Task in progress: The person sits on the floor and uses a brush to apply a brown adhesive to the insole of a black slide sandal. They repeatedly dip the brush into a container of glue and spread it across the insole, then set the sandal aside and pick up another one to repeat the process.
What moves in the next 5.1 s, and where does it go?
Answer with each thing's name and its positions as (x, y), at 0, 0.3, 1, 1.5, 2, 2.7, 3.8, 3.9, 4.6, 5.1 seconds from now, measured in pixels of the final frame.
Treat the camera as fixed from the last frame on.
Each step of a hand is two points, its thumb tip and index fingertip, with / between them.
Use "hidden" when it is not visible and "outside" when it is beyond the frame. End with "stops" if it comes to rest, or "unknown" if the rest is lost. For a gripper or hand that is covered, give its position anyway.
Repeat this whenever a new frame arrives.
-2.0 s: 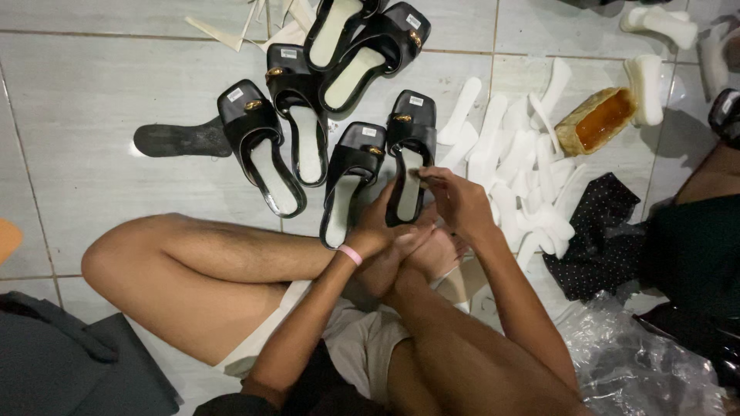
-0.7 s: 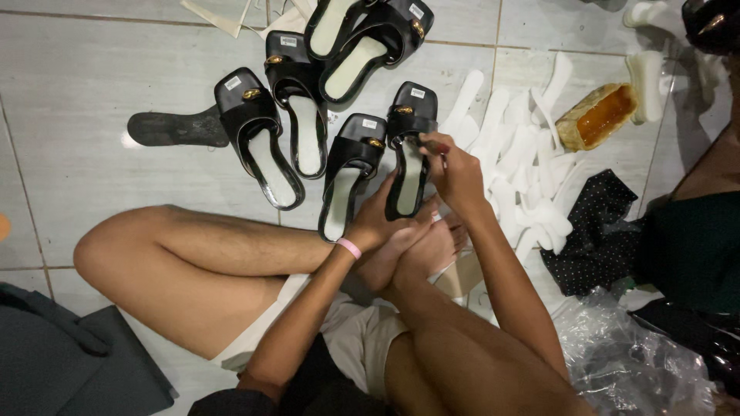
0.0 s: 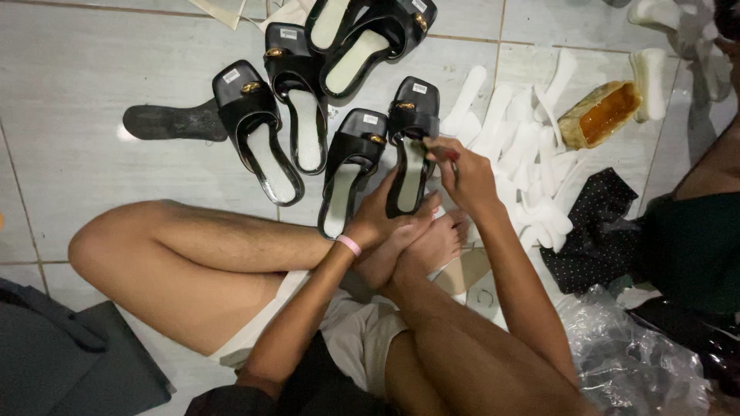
black slide sandal with gold buckle: (412, 140) (412, 140) (411, 140) (412, 139) (412, 139) (412, 139) (412, 139) (412, 138) (413, 138) (429, 45)
glue brush with red handle: (443, 150) (433, 151) (437, 152) (433, 185) (436, 201) (423, 236) (429, 218) (425, 229) (509, 204) (598, 167)
left hand: (414, 222)/(398, 166) (415, 220)/(397, 163) (414, 222)/(397, 163) (415, 219)/(397, 166) (416, 218)/(399, 166) (415, 218)/(400, 164) (419, 224)/(399, 168) (415, 221)/(402, 164) (408, 215)/(393, 165) (413, 124)/(392, 74)
right hand: (438, 151)/(430, 140) (432, 155)/(421, 140) (434, 154)/(429, 142) (429, 203)/(431, 182) (441, 209)/(431, 195) (433, 235)/(426, 225) (433, 226)/(425, 205) (427, 235)/(425, 219) (510, 204)/(522, 188) (602, 163)/(626, 149)

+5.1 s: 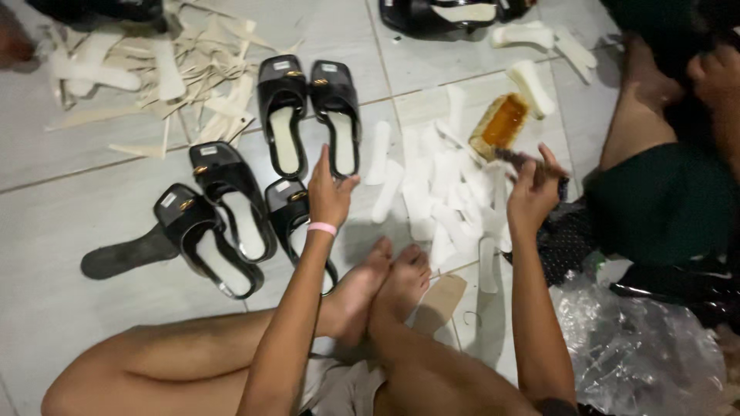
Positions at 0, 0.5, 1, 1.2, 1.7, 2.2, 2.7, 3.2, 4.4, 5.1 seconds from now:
black slide sandal with gold buckle: (294, 225) (299, 232) (300, 229) (300, 228) (305, 229) (315, 222) (315, 220) (316, 220) (321, 214) (318, 214)
glue brush with red handle: (527, 163) (513, 122) (557, 130) (562, 132) (634, 90) (358, 214) (342, 222) (369, 269) (352, 218) (361, 266)
left hand: (357, 178)/(322, 144) (343, 287)/(288, 270) (340, 280)/(289, 255) (346, 278)/(287, 251) (344, 283)/(289, 244) (358, 272)/(328, 239) (363, 273)/(329, 238) (365, 273)/(330, 236) (351, 272)/(329, 234) (356, 265)/(328, 234)
right hand: (529, 159)/(544, 140) (507, 112)/(512, 104) (558, 115)/(563, 106) (562, 118)/(567, 109) (680, 103)/(657, 92) (361, 218)/(353, 208) (343, 231)/(324, 220) (379, 273)/(357, 263) (364, 224)/(341, 214) (372, 272)/(348, 260)

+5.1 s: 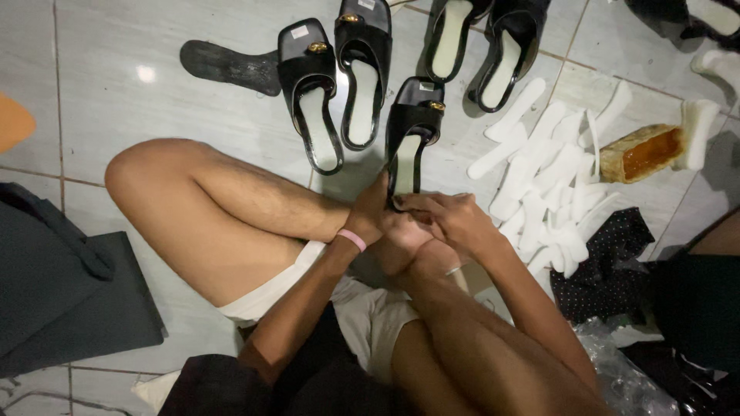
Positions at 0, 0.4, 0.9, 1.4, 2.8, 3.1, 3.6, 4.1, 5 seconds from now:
glue brush with red handle: (416, 208) (424, 151) (433, 152) (448, 162) (422, 212) (428, 223) (427, 220) (425, 219) (417, 233)
right hand: (422, 218)/(409, 196) (429, 162)/(416, 144) (446, 174)/(425, 149) (449, 171)/(432, 151) (426, 220)/(417, 206) (427, 228)/(424, 214) (424, 227)/(421, 217) (427, 221)/(423, 214) (429, 232)/(416, 224)

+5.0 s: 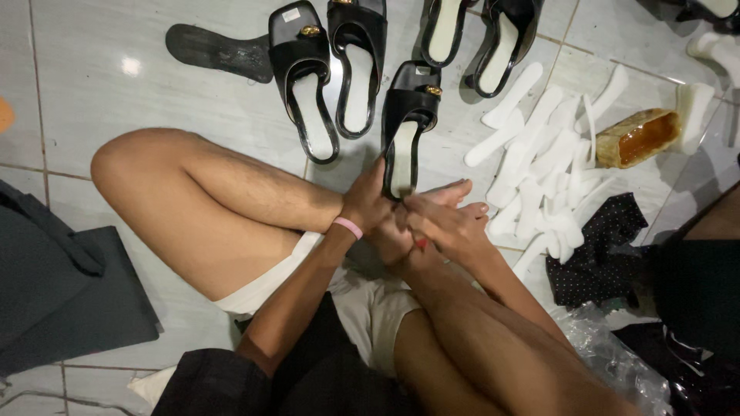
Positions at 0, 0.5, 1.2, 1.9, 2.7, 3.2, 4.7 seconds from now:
black slide sandal with gold buckle: (409, 122) (409, 123) (391, 123) (399, 60) stops
black slide sandal with gold buckle: (356, 54) (356, 54) (356, 54) (356, 54) (350, 20) (369, 39) (438, 133)
glue brush with red handle: (414, 222) (412, 227) (488, 208) (647, 169) (658, 168) (645, 192) (437, 161)
left hand: (401, 195)/(394, 151) (395, 193)/(393, 149) (365, 185)/(368, 151) (349, 139)/(324, 115) (351, 99)/(297, 54) (340, 123)/(306, 79) (416, 212)/(403, 163)
right hand: (426, 221)/(413, 213) (426, 220)/(412, 213) (487, 214)/(492, 205) (657, 162)/(666, 156) (669, 157)/(671, 152) (644, 192)/(648, 185) (434, 164)/(435, 146)

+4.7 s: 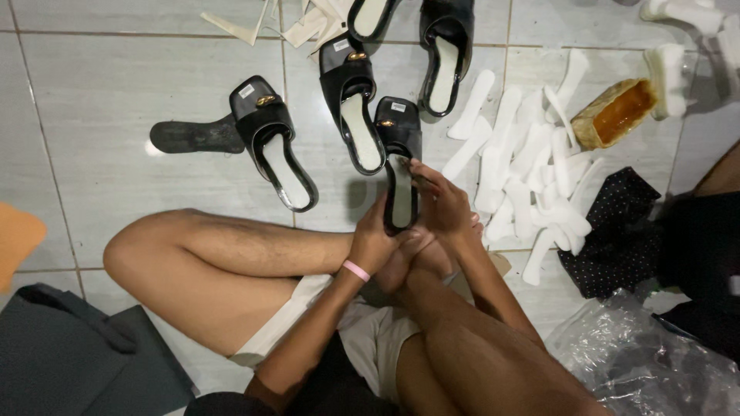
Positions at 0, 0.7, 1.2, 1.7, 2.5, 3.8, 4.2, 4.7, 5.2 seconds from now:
glue brush with red handle: (423, 179) (427, 212) (419, 187) (412, 181) (425, 182) (426, 194) (419, 170) (435, 211) (444, 225)
right hand: (421, 182)/(417, 166) (431, 226)/(418, 208) (419, 192)/(410, 174) (413, 184)/(405, 170) (431, 193)/(420, 172) (422, 206)/(411, 183) (424, 181)/(410, 161) (432, 220)/(424, 199) (451, 231)/(441, 219)

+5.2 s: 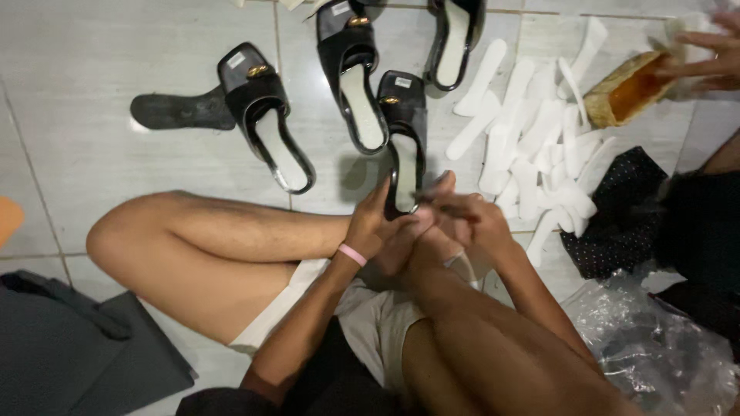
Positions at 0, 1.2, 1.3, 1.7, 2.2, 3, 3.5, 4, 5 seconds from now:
black slide sandal with gold buckle: (402, 138) (383, 144) (382, 144) (384, 144) (410, 110) (405, 110) (405, 113) stops
glue brush with red handle: (446, 207) (662, 130) (656, 139) (664, 155) (513, 149) (426, 202) (428, 186) (435, 184) (425, 192)
left hand: (416, 218)/(394, 170) (395, 216)/(377, 170) (396, 216)/(377, 170) (397, 218)/(377, 177) (423, 182)/(401, 139) (415, 187)/(396, 145) (413, 190)/(394, 146) (400, 188)/(396, 153) (414, 195)/(397, 162)
right hand: (453, 213)/(444, 200) (678, 116)/(682, 110) (670, 125)/(674, 119) (669, 150)/(670, 140) (513, 138)/(511, 126) (429, 202)/(419, 187) (434, 189)/(422, 177) (445, 187)/(431, 179) (433, 191)/(422, 184)

